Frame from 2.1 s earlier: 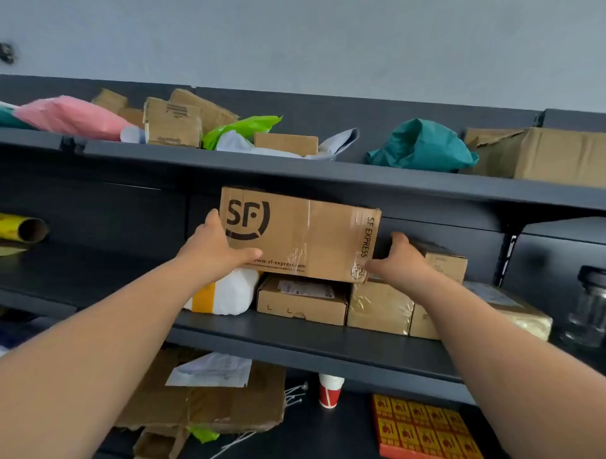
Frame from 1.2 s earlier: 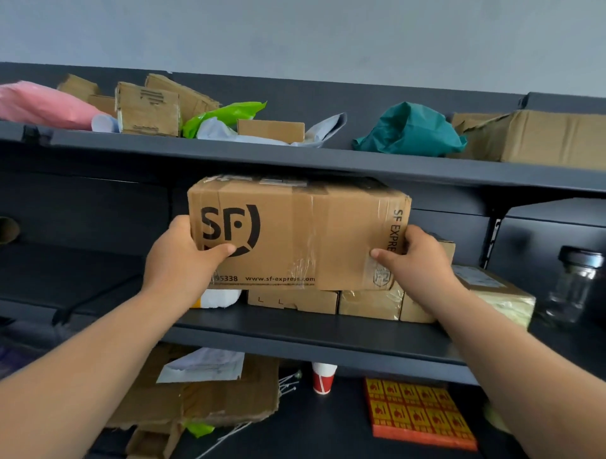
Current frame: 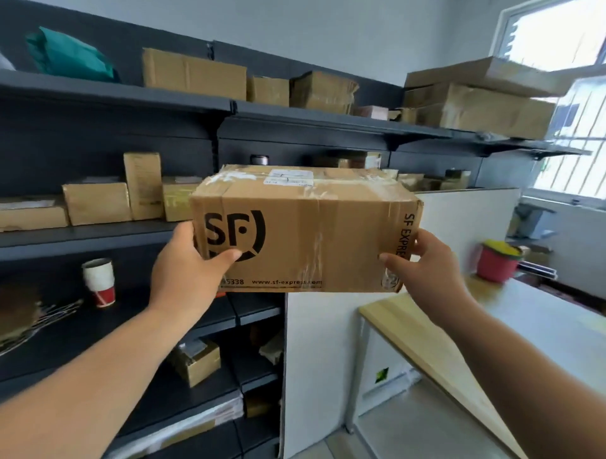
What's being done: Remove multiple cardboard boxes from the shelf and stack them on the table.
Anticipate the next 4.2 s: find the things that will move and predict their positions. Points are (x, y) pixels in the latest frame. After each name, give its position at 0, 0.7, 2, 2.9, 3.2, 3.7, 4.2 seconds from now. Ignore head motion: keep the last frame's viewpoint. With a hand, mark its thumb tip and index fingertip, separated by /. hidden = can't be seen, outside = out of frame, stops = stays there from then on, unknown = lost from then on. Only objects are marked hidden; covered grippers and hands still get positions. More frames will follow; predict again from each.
large SF Express cardboard box: (307, 232) (416, 271) (468, 295) (483, 282) stops
left hand: (238, 245)/(215, 227) (361, 255)/(349, 241) (441, 280)/(433, 272) (453, 265)/(452, 260) (455, 267)/(451, 255) (438, 259)/(435, 243) (367, 251)/(360, 226)
right hand: (382, 253)/(390, 232) (463, 294)/(471, 281) (500, 307)/(507, 299) (510, 290)/(516, 283) (506, 288)/(521, 280) (463, 269)/(470, 255) (389, 254)/(390, 234)

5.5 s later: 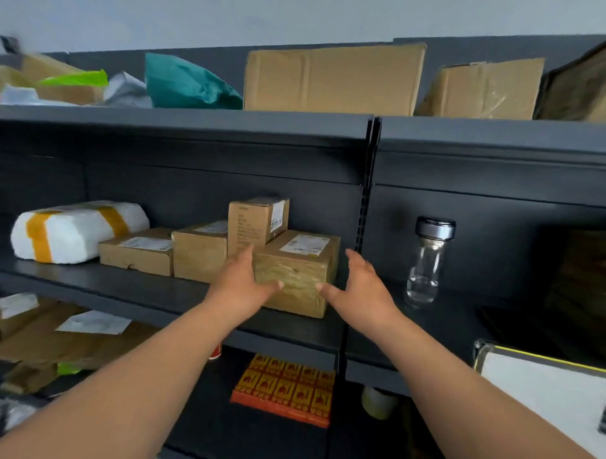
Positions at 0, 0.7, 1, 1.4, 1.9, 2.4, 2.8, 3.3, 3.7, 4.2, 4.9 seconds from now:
small cardboard box with yellowish tape: (297, 272) (304, 290) (304, 350) outside hidden hidden outside outside outside stops
left hand: (285, 282)/(255, 240) (293, 310)/(268, 267) (265, 435)/(229, 333) unknown
right hand: (319, 284)/(348, 245) (307, 309)/(346, 261) (289, 442)/(357, 347) unknown

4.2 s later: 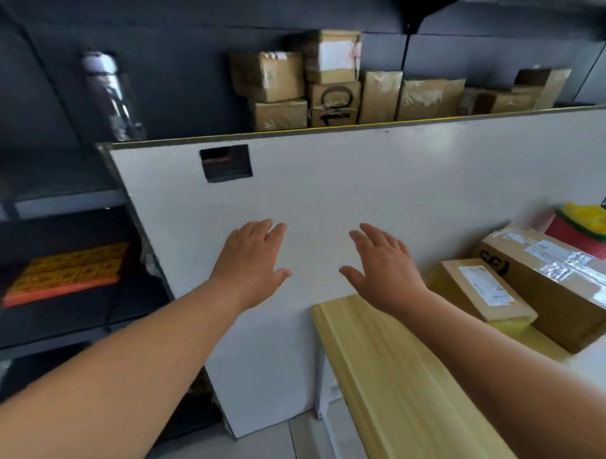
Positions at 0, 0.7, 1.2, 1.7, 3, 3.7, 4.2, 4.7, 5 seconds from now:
tall narrow cardboard box: outside outside outside outside outside outside (351, 308) (432, 273) (435, 279)
left hand: (294, 263)/(282, 214) outside outside outside outside outside (284, 308)/(285, 240) (385, 273)/(390, 229) (383, 273)/(386, 232)
right hand: (338, 262)/(352, 225) outside outside outside outside outside/(19, 333) (363, 335)/(414, 287) (439, 282)/(478, 269) (440, 284)/(474, 281)

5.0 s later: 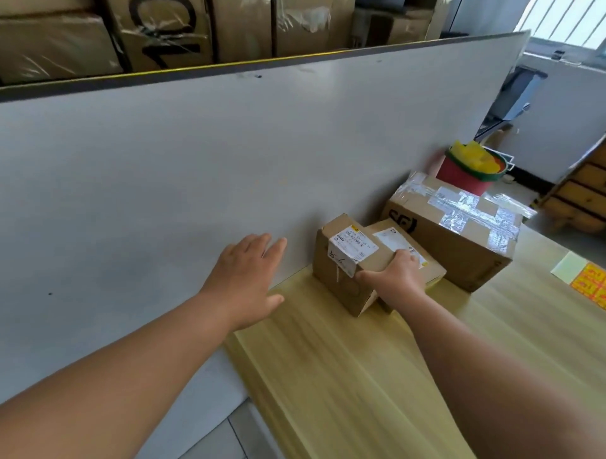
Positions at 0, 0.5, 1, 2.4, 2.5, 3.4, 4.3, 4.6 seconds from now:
left hand: (289, 289)/(285, 228) (238, 303)/(226, 232) unknown
right hand: (357, 272)/(391, 257) (328, 260)/(363, 218) outside unknown

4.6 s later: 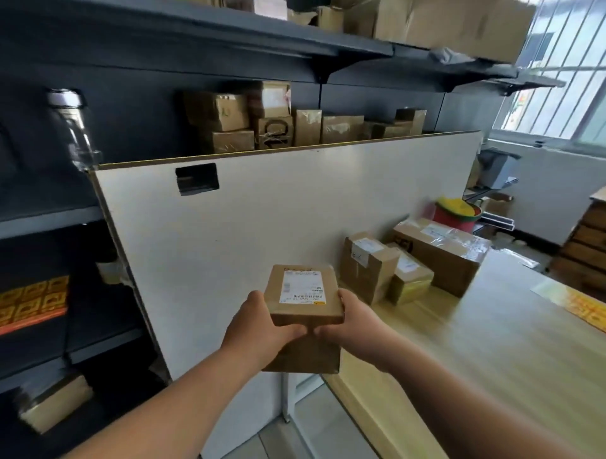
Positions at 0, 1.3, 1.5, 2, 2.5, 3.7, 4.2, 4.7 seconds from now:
small brown cardboard box with handwriting: (303, 315) (342, 284) stops
left hand: (308, 324)/(275, 297) (319, 288)/(299, 264) (280, 291)/(259, 262) outside unknown
right hand: (314, 330)/(325, 294) (350, 281)/(346, 267) (312, 284)/(311, 264) (54, 335)/(70, 281) outside outside outside outside

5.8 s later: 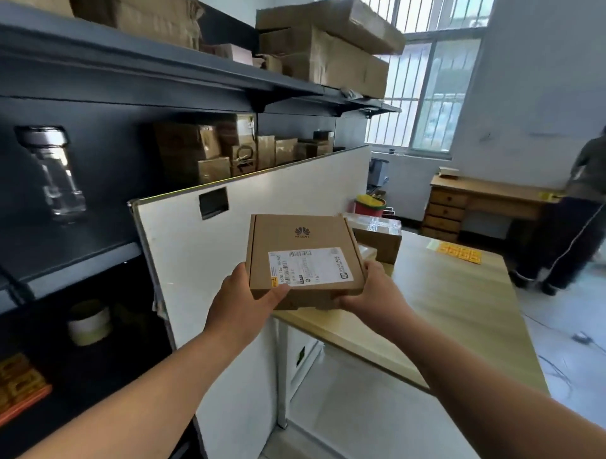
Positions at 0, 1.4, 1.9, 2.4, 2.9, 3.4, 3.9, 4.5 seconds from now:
flat Huawei cardboard box: (305, 259) (358, 213) (358, 220) (358, 220) (358, 220) hidden hidden hidden
left hand: (285, 281)/(264, 265) (353, 210)/(339, 211) (350, 222)/(342, 216) (336, 218)/(328, 202) (294, 220)/(283, 195) (131, 326)/(65, 260) unknown
right hand: (334, 303)/(351, 267) (368, 227)/(376, 218) (367, 229)/(376, 220) (348, 219)/(351, 205) (308, 223)/(304, 205) (178, 299)/(158, 256) unknown

